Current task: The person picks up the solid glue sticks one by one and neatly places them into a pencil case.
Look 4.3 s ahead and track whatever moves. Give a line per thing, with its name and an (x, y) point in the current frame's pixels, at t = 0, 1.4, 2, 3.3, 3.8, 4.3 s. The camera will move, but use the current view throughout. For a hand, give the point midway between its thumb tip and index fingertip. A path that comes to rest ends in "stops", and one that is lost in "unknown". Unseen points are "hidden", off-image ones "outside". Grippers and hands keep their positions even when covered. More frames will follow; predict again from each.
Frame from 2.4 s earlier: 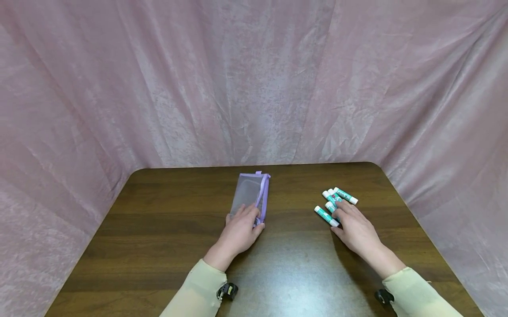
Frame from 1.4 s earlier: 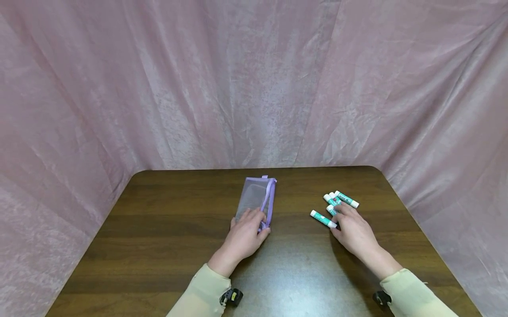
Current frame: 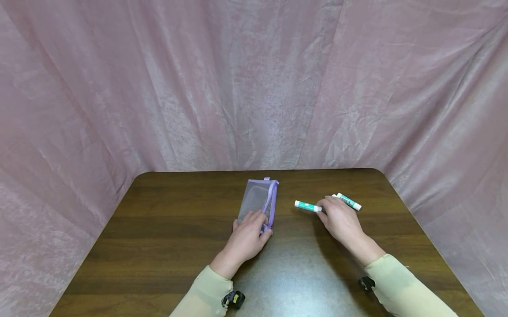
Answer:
green and white glue stick: (308, 207) (289, 208) (282, 210) (269, 210) (264, 210) (264, 210)
right hand: (315, 210) (296, 211) (288, 212) (275, 212) (270, 212) (271, 211)

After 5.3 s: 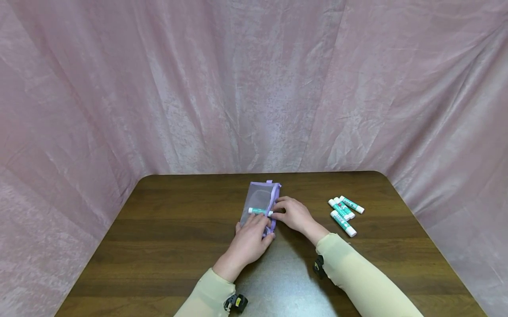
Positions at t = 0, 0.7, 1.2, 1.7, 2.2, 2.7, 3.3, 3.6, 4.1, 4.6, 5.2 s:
right hand: (269, 213) (268, 213) (269, 210) (275, 207) (283, 204) (293, 205) (305, 206) (312, 207) (320, 209) (328, 212) (339, 218)

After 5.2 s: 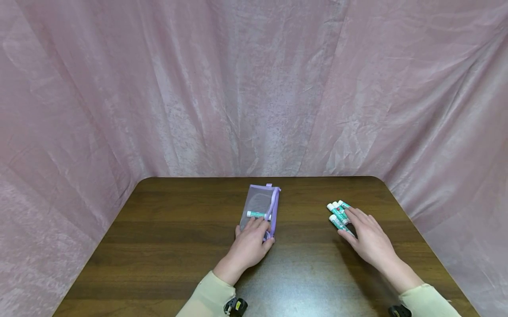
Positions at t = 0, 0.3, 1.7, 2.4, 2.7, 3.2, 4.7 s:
green and white glue stick: (341, 225) (341, 225) (342, 227) (342, 228) (341, 228) (341, 228) (333, 217)
right hand: (338, 221) (342, 224) (345, 235) (346, 238) (346, 238) (346, 238) (340, 224)

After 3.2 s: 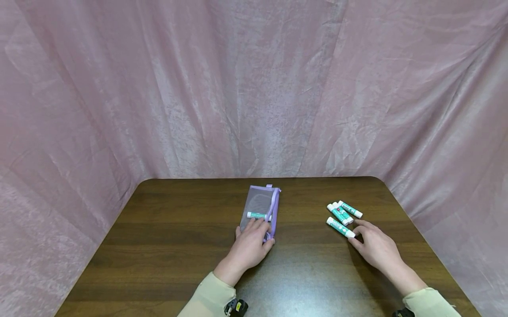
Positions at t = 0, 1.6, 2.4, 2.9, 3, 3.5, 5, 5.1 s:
green and white glue stick: (341, 228) (333, 217) (317, 213) (308, 211) (307, 211) (302, 210) (287, 210) (286, 210)
right hand: (346, 238) (340, 225) (325, 221) (316, 218) (315, 218) (310, 217) (294, 215) (293, 215)

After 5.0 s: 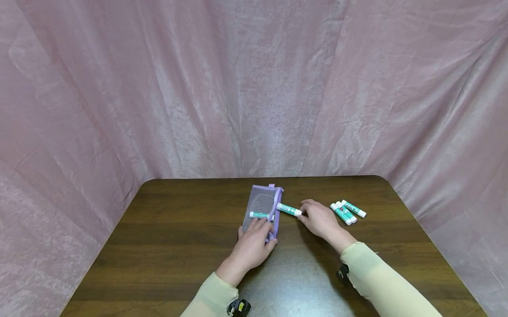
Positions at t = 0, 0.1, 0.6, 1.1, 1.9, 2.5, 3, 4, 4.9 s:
green and white glue stick: (289, 210) (288, 210) (282, 210) (278, 210) (270, 210) (269, 210) (264, 210) stops
right hand: (296, 215) (295, 215) (289, 215) (285, 214) (278, 212) (278, 212) (274, 212) stops

